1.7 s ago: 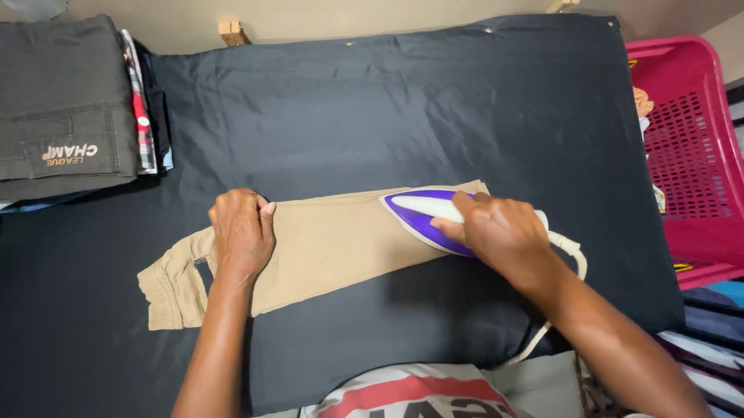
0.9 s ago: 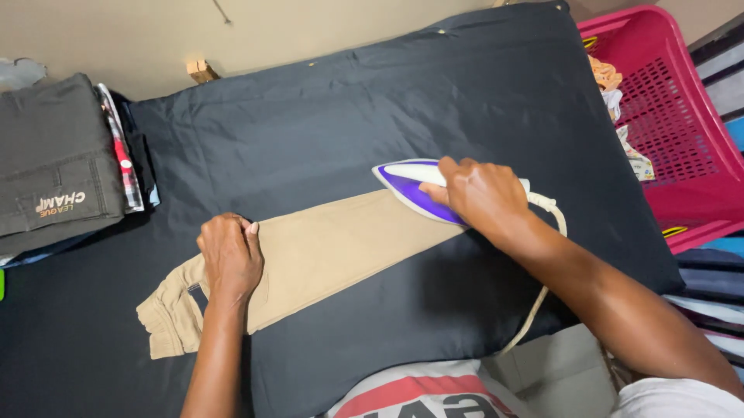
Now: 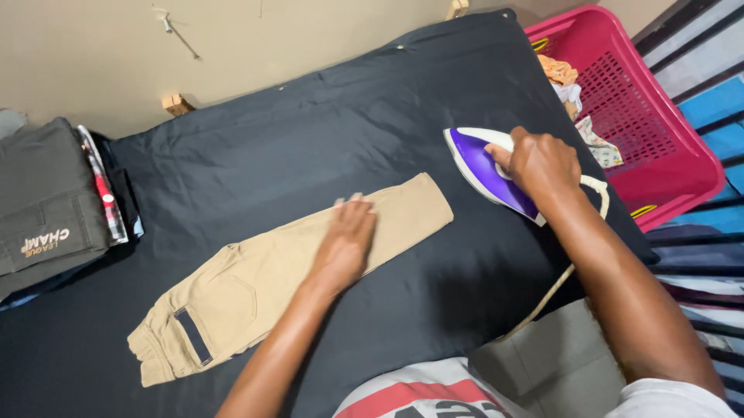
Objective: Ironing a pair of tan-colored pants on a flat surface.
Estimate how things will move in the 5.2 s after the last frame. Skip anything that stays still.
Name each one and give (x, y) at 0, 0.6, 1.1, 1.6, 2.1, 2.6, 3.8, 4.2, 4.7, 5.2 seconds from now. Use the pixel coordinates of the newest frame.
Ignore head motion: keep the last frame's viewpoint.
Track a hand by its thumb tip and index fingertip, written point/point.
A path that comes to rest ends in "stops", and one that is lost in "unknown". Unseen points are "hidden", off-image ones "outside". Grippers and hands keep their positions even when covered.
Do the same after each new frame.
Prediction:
purple and white iron: (511, 174) (519, 170) (519, 170) (519, 170) (519, 170) (519, 170) (440, 212) (448, 207) (444, 203) (375, 242)
left hand: (361, 231)/(372, 209) (417, 231)/(408, 197) (417, 233)/(415, 197) (366, 240)/(334, 204) (386, 235)/(368, 198) (427, 229)/(420, 187) (375, 232)/(353, 198) (336, 246)/(301, 209) (278, 267)/(238, 237) (262, 275)/(220, 249)
right hand: (485, 150)/(521, 148) (420, 188)/(421, 179) (422, 174)/(431, 179) (417, 174)/(431, 181) (426, 185)/(431, 164) (432, 182)/(437, 175) (416, 191)/(435, 183) (425, 188)/(449, 180) (425, 182)/(451, 172) (353, 239)/(367, 213)

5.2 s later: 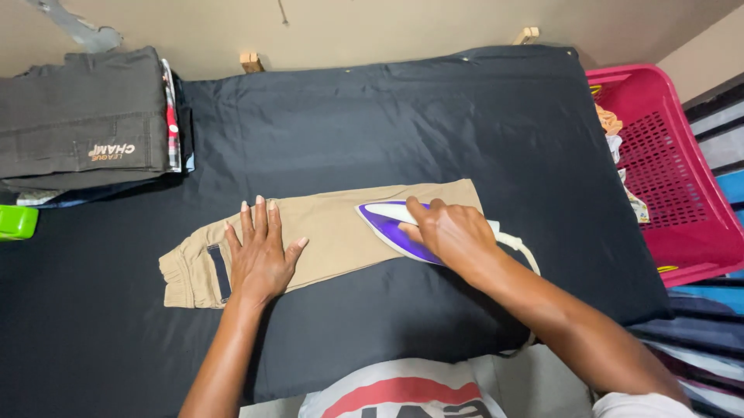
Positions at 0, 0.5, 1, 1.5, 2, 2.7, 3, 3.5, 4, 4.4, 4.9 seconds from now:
purple and white iron: (424, 232) (452, 218) (451, 211) (431, 210) (409, 223) (427, 216) (431, 213) (450, 213) (478, 212) (497, 208) (530, 211)
right hand: (406, 224)/(424, 203) (429, 201)/(457, 194) (429, 192)/(458, 187) (410, 191)/(437, 182) (385, 209)/(412, 200) (407, 203)/(435, 197) (412, 199)/(441, 193) (430, 194)/(458, 189) (460, 192)/(487, 184) (484, 188)/(513, 185) (518, 189)/(547, 192)

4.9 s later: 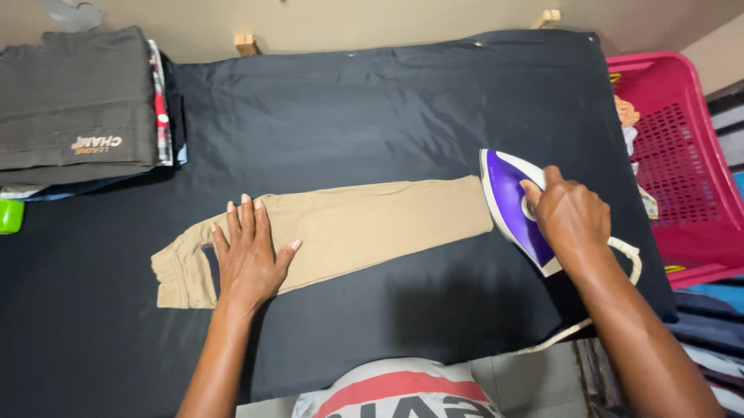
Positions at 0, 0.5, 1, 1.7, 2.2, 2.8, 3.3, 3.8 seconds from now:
purple and white iron: (535, 209) (571, 207) (556, 208) stops
tan pants: (325, 233) (325, 233) (313, 236) (316, 229) (288, 241) (250, 251) (243, 252) (253, 250)
left hand: (298, 240)/(256, 203) (390, 233)/(367, 191) (391, 230)/(369, 187) (388, 225)/(366, 183) (347, 227)/(345, 193) (346, 303)/(335, 281) (206, 278)/(169, 263) (219, 261)/(180, 249)
right hand: (522, 185)/(553, 188) (561, 183)/(593, 174) (458, 202)/(473, 195) (476, 196)/(479, 176) (461, 193)/(455, 140) (194, 262)/(178, 204) (287, 204)/(280, 183) (294, 225)/(287, 200)

